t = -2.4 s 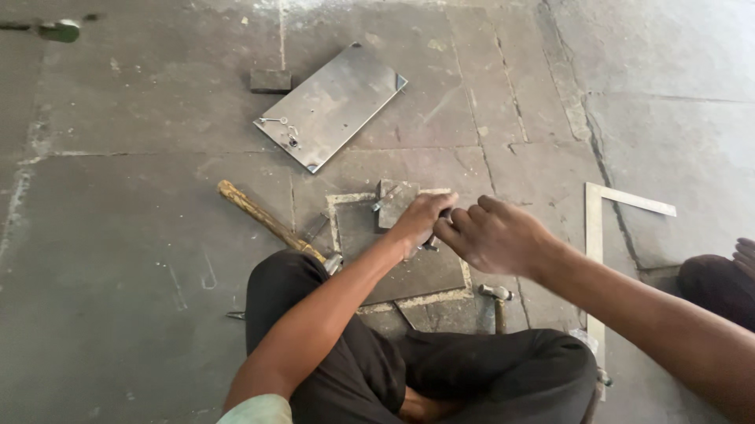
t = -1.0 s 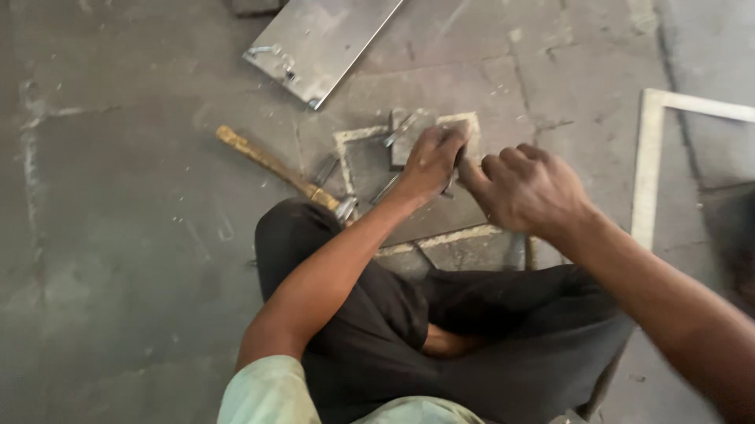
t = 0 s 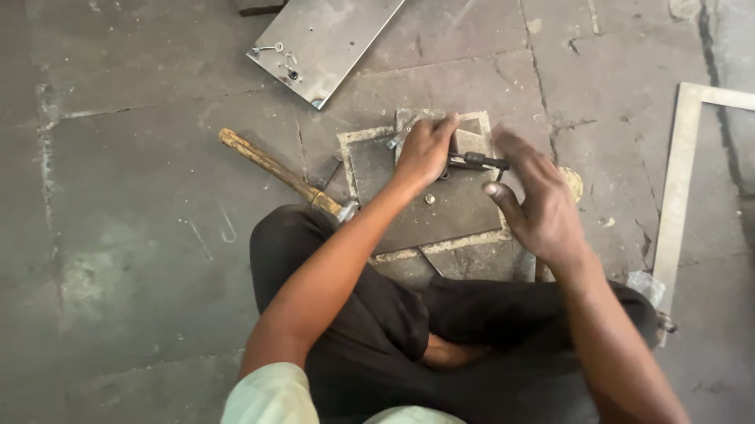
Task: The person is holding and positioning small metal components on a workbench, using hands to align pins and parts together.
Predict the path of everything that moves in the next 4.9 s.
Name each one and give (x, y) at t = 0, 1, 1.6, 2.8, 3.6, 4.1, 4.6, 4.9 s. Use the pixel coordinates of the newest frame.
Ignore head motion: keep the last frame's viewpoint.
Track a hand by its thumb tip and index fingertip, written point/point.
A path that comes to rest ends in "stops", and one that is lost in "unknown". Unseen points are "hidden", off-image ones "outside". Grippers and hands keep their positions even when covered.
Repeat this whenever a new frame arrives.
T-handle tap wrench: (478, 161) (476, 158) (471, 159) (477, 153) (457, 149) (449, 154) (468, 148) (461, 161)
small hand vise with metal piece: (448, 163) (434, 150) (454, 129) (444, 139) (428, 140) (423, 143) (435, 126) (440, 136)
left hand: (461, 112)/(449, 148) (446, 108)/(437, 128) (468, 117)/(450, 131) (454, 105)/(436, 125) (444, 96)/(426, 130) (436, 102)/(427, 134) (437, 82)/(429, 116) (445, 104)/(434, 141)
right hand: (517, 173)/(515, 154) (495, 182)/(511, 144) (494, 151)/(484, 143) (488, 174)/(490, 143) (496, 170)/(495, 146) (464, 192)/(506, 116) (500, 131)/(496, 115) (492, 146)/(464, 159)

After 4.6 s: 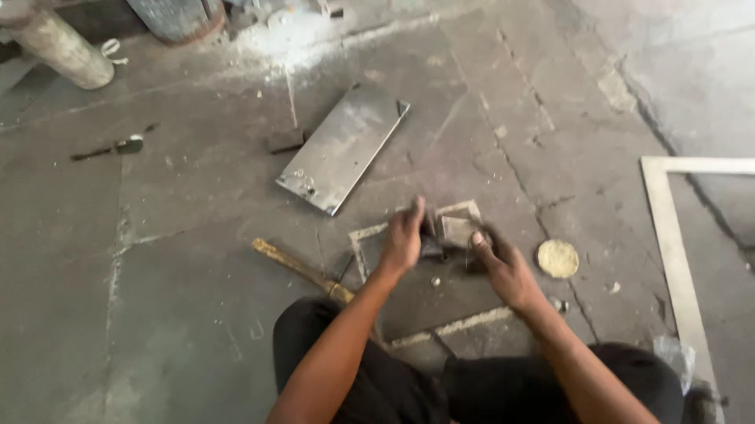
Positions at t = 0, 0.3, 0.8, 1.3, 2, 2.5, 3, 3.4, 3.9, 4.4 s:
T-handle tap wrench: (458, 253) (457, 264) (450, 265) (444, 265) (442, 280) (434, 274) (454, 257) (446, 249) (449, 254) (444, 258)
small hand vise with metal piece: (429, 239) (433, 247) (430, 250) (422, 248) (428, 267) (421, 256) (425, 249) (410, 247) (418, 253) (412, 253)
left hand: (422, 207)/(424, 232) (429, 223)/(430, 251) (421, 224)/(428, 251) (414, 225)/(421, 252) (434, 249)/(425, 255) (423, 236)/(418, 255) (429, 247)/(426, 239) (420, 238)/(419, 235) (422, 236)/(426, 241) (421, 236)/(426, 244)
right hand: (478, 237)/(477, 225) (477, 249)/(460, 262) (475, 239)/(448, 246) (462, 259)/(453, 258) (454, 257)/(433, 257) (458, 254)/(434, 276) (467, 262)/(450, 264) (485, 248)/(451, 257) (470, 260)/(448, 262) (471, 265)/(459, 253)

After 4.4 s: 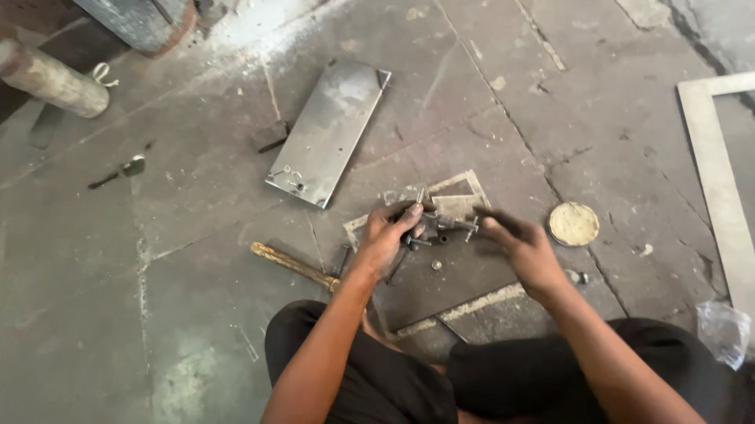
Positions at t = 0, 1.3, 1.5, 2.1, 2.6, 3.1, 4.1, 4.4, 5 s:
T-handle tap wrench: (455, 224) (444, 233) (448, 226) (452, 236) (456, 237) (450, 248) (465, 258) (474, 264) (467, 264)
small hand vise with metal piece: (415, 225) (414, 240) (409, 231) (414, 234) (415, 237) (431, 235) (450, 245) stops
left hand: (422, 206)/(433, 211) (425, 215)/(432, 225) (417, 209)/(428, 216) (419, 214)/(430, 218) (423, 215)/(434, 222) (446, 237)/(444, 220) (461, 249)/(461, 229) stops
right hand: (488, 227)/(477, 213) (464, 247)/(451, 215) (480, 226)/(457, 222) (463, 259)/(446, 243) (465, 255)/(456, 224) (446, 261)/(452, 244) (451, 265)/(453, 244) (454, 265)/(448, 251) (463, 259)/(464, 242)

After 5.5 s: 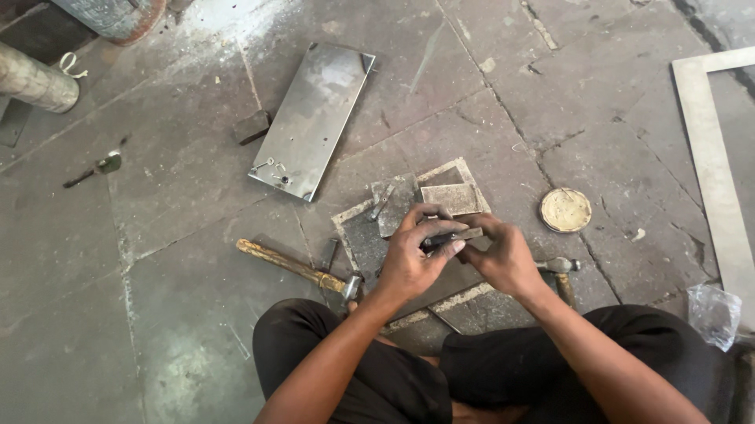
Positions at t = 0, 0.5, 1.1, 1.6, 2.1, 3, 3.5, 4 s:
T-handle tap wrench: hidden hidden (465, 238) (455, 243) (472, 274) stops
small hand vise with metal piece: (448, 238) (447, 239) (443, 230) (421, 214) (394, 241) hidden hidden hidden
ball-peen hammer with dark handle: (562, 279) (562, 279) (562, 279) (562, 279) (546, 261) (518, 229) (506, 200) (473, 300)
left hand: (463, 246)/(462, 228) (463, 247)/(463, 228) (454, 236)/(449, 220) (432, 214)/(427, 205) (401, 259)/(387, 250) (328, 203)/(311, 186) (306, 359)/(299, 363) (363, 400)/(360, 405)
right hand: (465, 254)/(461, 230) (454, 260)/(455, 217) (451, 255)/(458, 226) (442, 253)/(455, 232) (493, 240)/(504, 224) (526, 246)/(539, 239) (504, 187)/(517, 179) (522, 305)/(518, 289)

